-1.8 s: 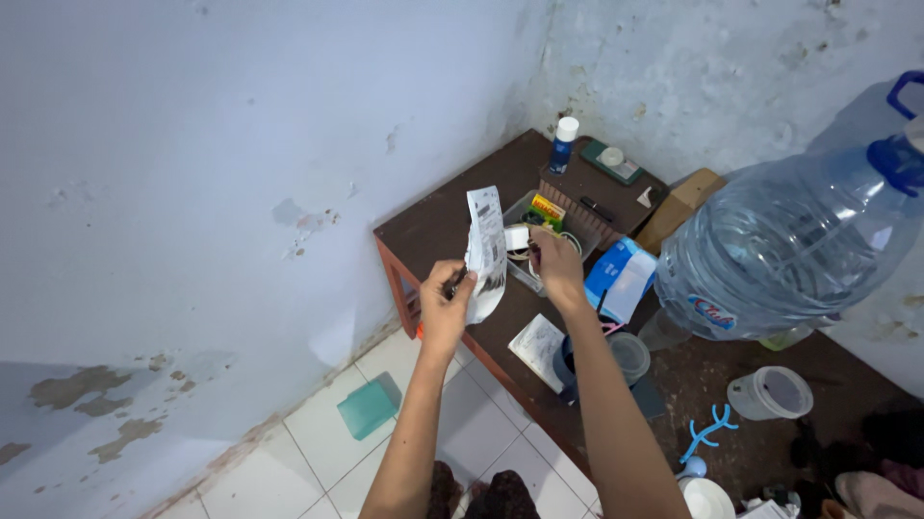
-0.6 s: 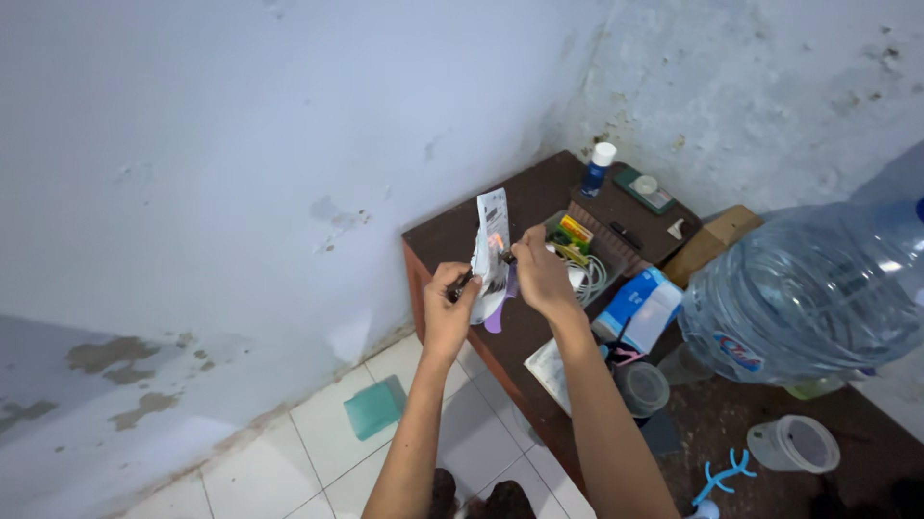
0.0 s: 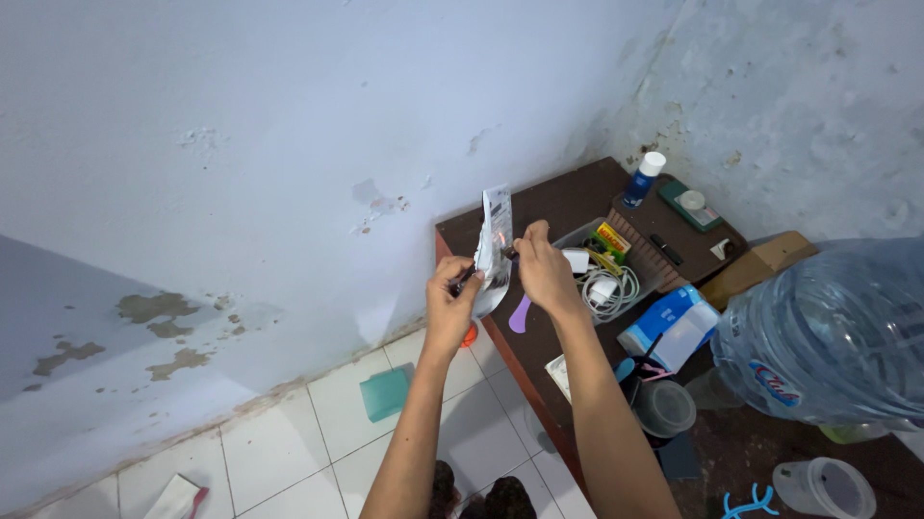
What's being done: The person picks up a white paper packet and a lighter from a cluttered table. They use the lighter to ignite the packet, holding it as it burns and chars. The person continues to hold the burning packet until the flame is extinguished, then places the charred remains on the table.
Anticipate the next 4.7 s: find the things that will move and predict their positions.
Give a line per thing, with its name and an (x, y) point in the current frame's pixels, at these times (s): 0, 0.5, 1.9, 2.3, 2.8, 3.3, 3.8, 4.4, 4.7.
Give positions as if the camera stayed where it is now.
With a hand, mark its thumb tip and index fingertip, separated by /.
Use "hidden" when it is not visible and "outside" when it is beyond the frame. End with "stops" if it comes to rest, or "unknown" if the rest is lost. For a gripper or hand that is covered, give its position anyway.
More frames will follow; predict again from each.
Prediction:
white paper packet with printed label: (494, 252) (521, 253) (559, 256) stops
purple lighter: (514, 254) (540, 257) (576, 259) (573, 259) (575, 259) (579, 258) stops
left hand: (481, 274)/(477, 271) (507, 275)/(503, 271) (544, 277)/(542, 273) stops
right hand: (518, 247)/(524, 246) (549, 243)/(557, 242) (591, 245)/(596, 248) (588, 245)/(593, 249) (591, 248)/(596, 249) (597, 244)/(600, 249) (594, 254)/(595, 253) (600, 243)/(606, 247) (596, 250)/(596, 252)

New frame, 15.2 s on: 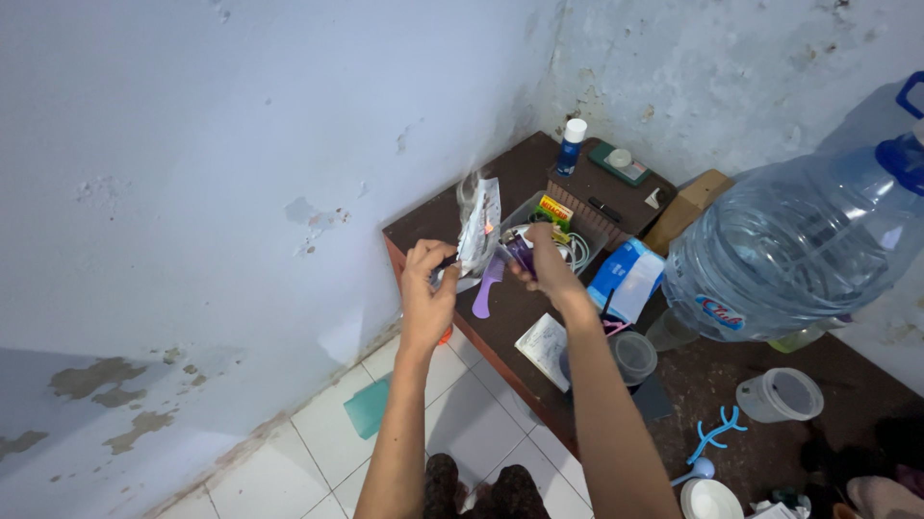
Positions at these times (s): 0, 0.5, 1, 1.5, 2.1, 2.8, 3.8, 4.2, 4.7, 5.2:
white paper packet with printed label: (479, 235) (485, 248) (485, 262) (479, 292) (482, 272) (483, 273) (470, 260) stops
purple lighter: (520, 252) (548, 239) (563, 244) (553, 255) (566, 235) (565, 231) (556, 263) (563, 258) (567, 255) (556, 256)
left hand: (456, 266)/(456, 254) (461, 265)/(460, 263) (444, 261)/(444, 252) (436, 266)/(440, 261) (433, 262)/(438, 257) (443, 260)/(446, 261) (430, 252)/(433, 250) stops
right hand: (530, 233)/(520, 257) (534, 239)/(525, 229) (537, 243)/(541, 243) (536, 261)/(518, 250) (542, 229)/(548, 235) (544, 219)/(541, 224) (565, 236)/(552, 250) (570, 229)/(558, 254) (590, 239)/(557, 264) (567, 235)/(548, 257)

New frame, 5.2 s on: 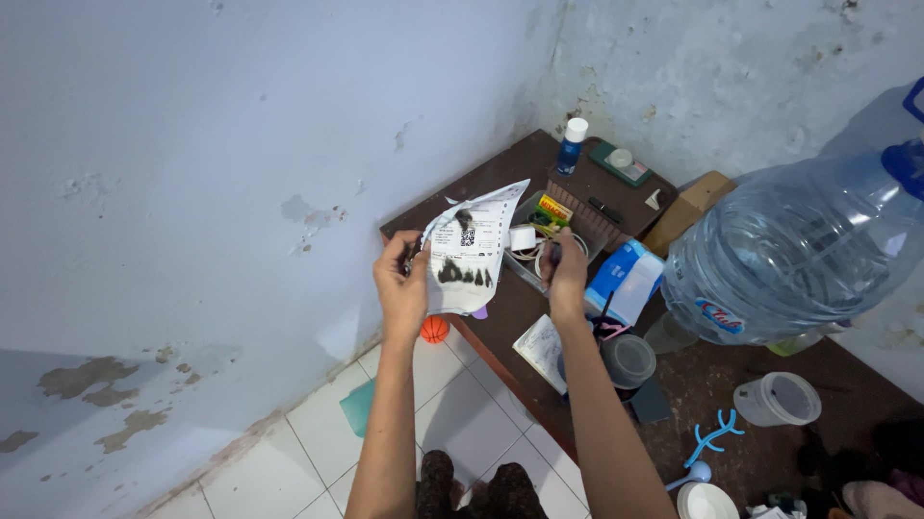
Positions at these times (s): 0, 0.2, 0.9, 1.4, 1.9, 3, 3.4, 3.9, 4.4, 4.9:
purple lighter: (554, 252) (533, 250) (502, 242) stops
left hand: (427, 246)/(428, 244) (428, 248)/(429, 244) (434, 251)/(437, 243) (442, 253)/(443, 242) stops
right hand: (565, 231)/(547, 254) (547, 225)/(529, 238) (505, 232)/(514, 232) (503, 232)/(516, 230) stops

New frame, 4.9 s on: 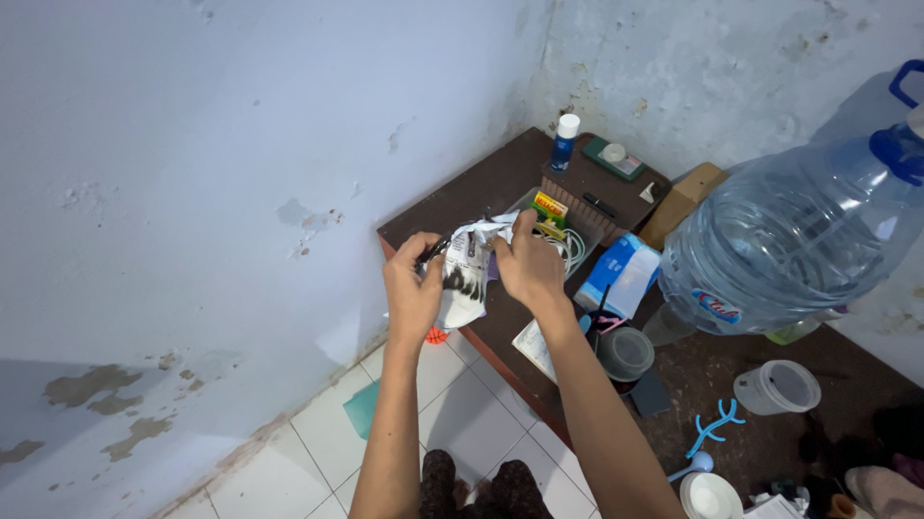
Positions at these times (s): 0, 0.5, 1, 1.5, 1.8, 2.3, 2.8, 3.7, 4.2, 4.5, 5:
white paper packet with printed label: (466, 268) (464, 274) (462, 274) (463, 277) (463, 277) (463, 278) (463, 278) (477, 286) (476, 263) (471, 260) (463, 261)
purple lighter: (492, 247) hidden hidden hidden hidden hidden hidden (552, 243) (572, 234) (570, 232) (559, 233)
left hand: (439, 255)/(440, 245) (437, 252)/(440, 243) (437, 250)/(440, 241) (437, 251)/(439, 239) (436, 252)/(441, 243) (438, 254)/(442, 243) (437, 254)/(441, 244) (451, 304)/(435, 277) (431, 284)/(423, 277) (422, 276)/(411, 267) (410, 267)/(396, 263)
right hand: (498, 238)/(520, 232) (494, 243)/(516, 232) (490, 245)/(513, 235) (492, 246)/(514, 235) (492, 245)/(514, 234) (494, 244)/(517, 231) (492, 246)/(515, 235) (531, 236)/(537, 248) (547, 233)/(550, 226) (549, 233)/(551, 227) (536, 234)/(537, 231)

